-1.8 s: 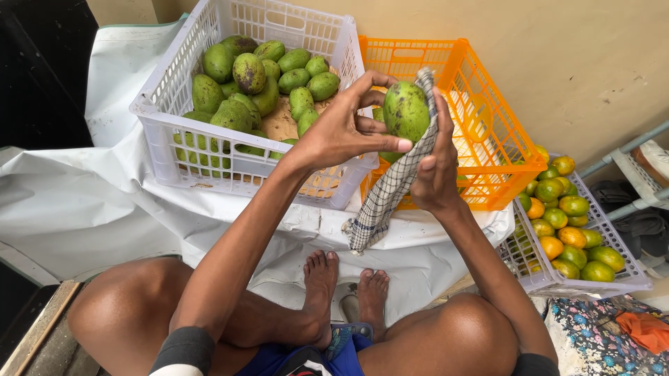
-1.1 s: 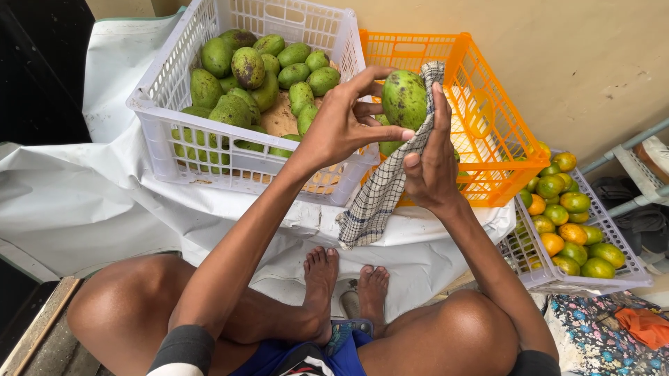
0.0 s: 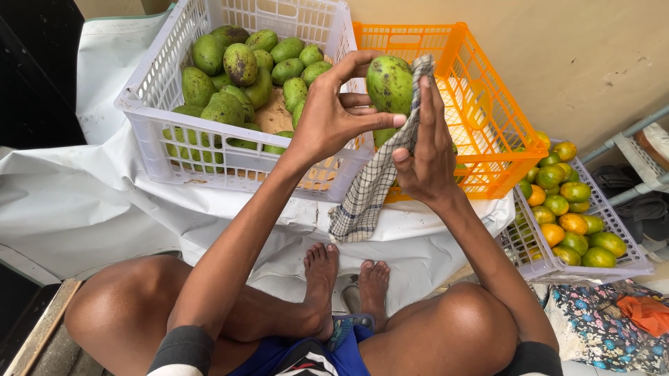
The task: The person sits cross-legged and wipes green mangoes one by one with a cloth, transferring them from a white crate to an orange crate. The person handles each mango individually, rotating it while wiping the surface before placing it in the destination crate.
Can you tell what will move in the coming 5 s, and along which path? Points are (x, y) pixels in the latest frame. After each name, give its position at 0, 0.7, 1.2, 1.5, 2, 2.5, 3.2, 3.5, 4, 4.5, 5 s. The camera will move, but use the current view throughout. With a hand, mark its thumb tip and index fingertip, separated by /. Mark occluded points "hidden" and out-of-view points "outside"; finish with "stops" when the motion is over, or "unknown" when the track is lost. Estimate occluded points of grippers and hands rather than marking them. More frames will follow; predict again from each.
green mango with dark speckles: (390, 86) (392, 85) (402, 105) (395, 99) (415, 121) (392, 105) (398, 91) (411, 110) (394, 121) (405, 96) (410, 120)
checkered cloth: (378, 172) (383, 170) (404, 178) (385, 169) (412, 177) (386, 163) (389, 156) (409, 166) (394, 159) (386, 161) (396, 167)
left hand: (404, 120)/(386, 60) (403, 117)/(388, 57) (409, 138)/(387, 81) (405, 123)/(371, 84) (405, 144)/(404, 100) (392, 129)/(391, 78) (406, 125)/(396, 79) (416, 136)/(404, 91) (401, 147)/(403, 99) (413, 124)/(408, 71) (412, 144)/(411, 96)
right hand: (399, 154)/(425, 85) (416, 124)/(432, 80) (458, 96)/(434, 126) (420, 128)/(434, 84) (470, 115)/(436, 94) (405, 144)/(418, 83) (408, 144)/(426, 74) (456, 115)/(441, 63) (423, 131)/(410, 80) (441, 114)/(445, 64) (456, 105)/(430, 79)

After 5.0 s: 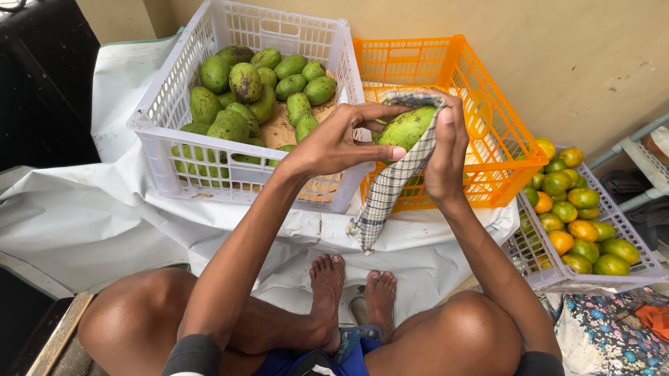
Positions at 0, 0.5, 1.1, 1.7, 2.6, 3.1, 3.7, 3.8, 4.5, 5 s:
green mango with dark speckles: (408, 129) (404, 115) (419, 116) (405, 96) (378, 125) (393, 86) (421, 92) (426, 91) (411, 106) (404, 105)
checkered cloth: (395, 175) (383, 174) (427, 177) (408, 173) (385, 160) (404, 169) (437, 169) stops
left hand: (409, 153)/(408, 107) (402, 152)/(400, 90) (413, 158)/(413, 93) (411, 134)/(400, 71) (378, 138)/(400, 93) (400, 123)/(383, 64) (412, 126)/(403, 68) (411, 126)/(415, 69) (396, 111)/(403, 97) (404, 104)/(400, 90)
right hand: (451, 115)/(426, 90) (422, 136)/(433, 87) (438, 116)/(452, 89) (443, 96)/(412, 119) (399, 122)/(401, 89) (419, 111)/(435, 135) (447, 116)/(472, 122) (447, 117)/(471, 127) (454, 116)/(468, 127) (448, 117)/(475, 130)

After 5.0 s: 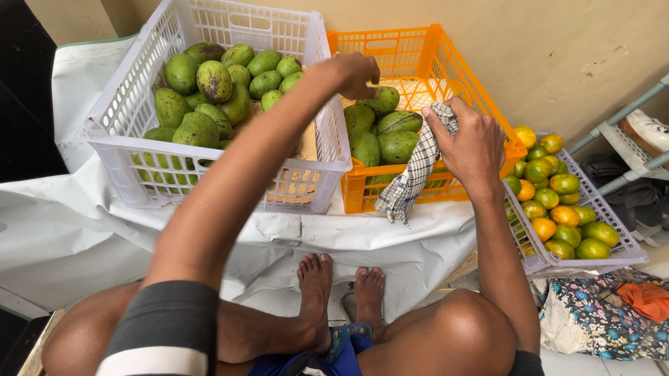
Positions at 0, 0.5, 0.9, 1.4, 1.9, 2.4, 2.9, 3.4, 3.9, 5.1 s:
elongated green mango: (197, 131) (197, 131) (197, 131) (198, 131) (351, 71) (380, 102) (395, 102) (377, 88) (378, 114) (364, 88)
checkered cloth: (417, 165) (419, 165) (421, 165) (421, 165) (437, 146) (380, 154) (396, 164) (391, 146) (390, 159) (379, 155)
left hand: (381, 98)/(377, 83) (227, 38)/(240, 32) (245, 129)/(173, 112) (230, 131)/(186, 128) (339, 39)/(372, 77) (371, 91)/(379, 109) (402, 126)/(385, 74) (393, 106)/(370, 66) (396, 130)/(370, 110) (375, 105)/(352, 66)
right hand: (423, 110)/(451, 122) (424, 110)/(452, 122) (426, 111)/(455, 125) (427, 109)/(456, 124) (486, 103)/(486, 72) (412, 121)/(417, 68) (432, 118)/(434, 72) (381, 158)/(418, 96) (411, 142)/(407, 86) (380, 133)/(399, 86)

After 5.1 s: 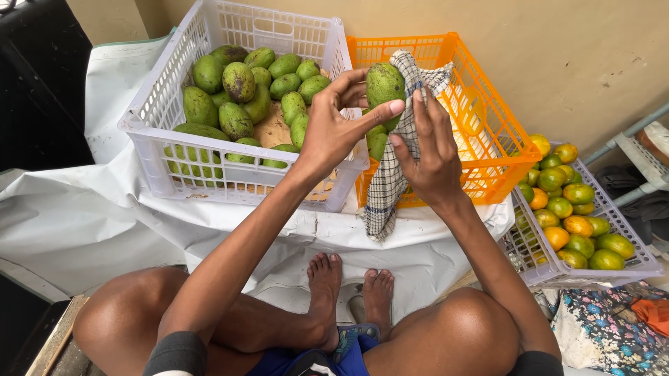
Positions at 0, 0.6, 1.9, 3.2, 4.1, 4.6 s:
elongated green mango: (385, 92) (405, 118) (397, 101) (407, 123) (401, 129) (396, 93)
checkered cloth: (395, 157) (385, 179) (384, 168) (393, 167) (394, 177) (402, 171)
left hand: (394, 108)/(373, 71) (409, 142)/(402, 90) (403, 121)/(397, 80) (403, 147)/(410, 91) (404, 154)/(407, 109) (403, 114)/(387, 74)
right hand: (396, 136)/(417, 91) (428, 143)/(423, 98) (412, 136)/(431, 83) (437, 136)/(443, 84) (441, 115)/(416, 109) (457, 112)/(438, 131)

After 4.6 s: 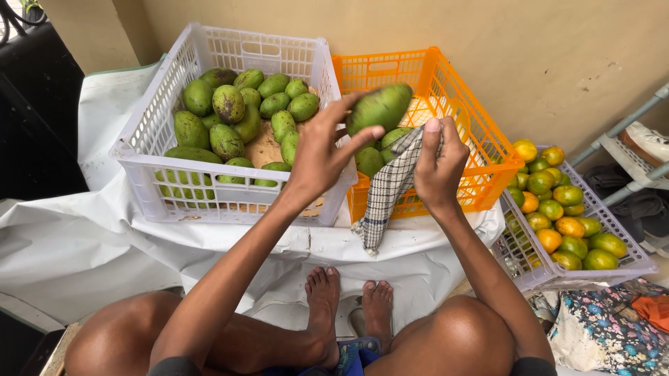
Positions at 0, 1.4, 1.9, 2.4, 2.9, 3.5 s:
elongated green mango: (378, 110) (388, 142) (371, 133) (373, 142) (391, 124) (391, 116)
left hand: (387, 129)/(369, 92) (393, 160)/(389, 124) (385, 150)/(375, 104) (382, 157)/(380, 115) (393, 138)/(385, 102) (388, 139)/(380, 103)
right hand: (439, 124)/(422, 142) (418, 125)/(407, 101) (400, 133)/(389, 96) (396, 133)/(389, 110) (434, 126)/(419, 106) (421, 140)/(415, 101)

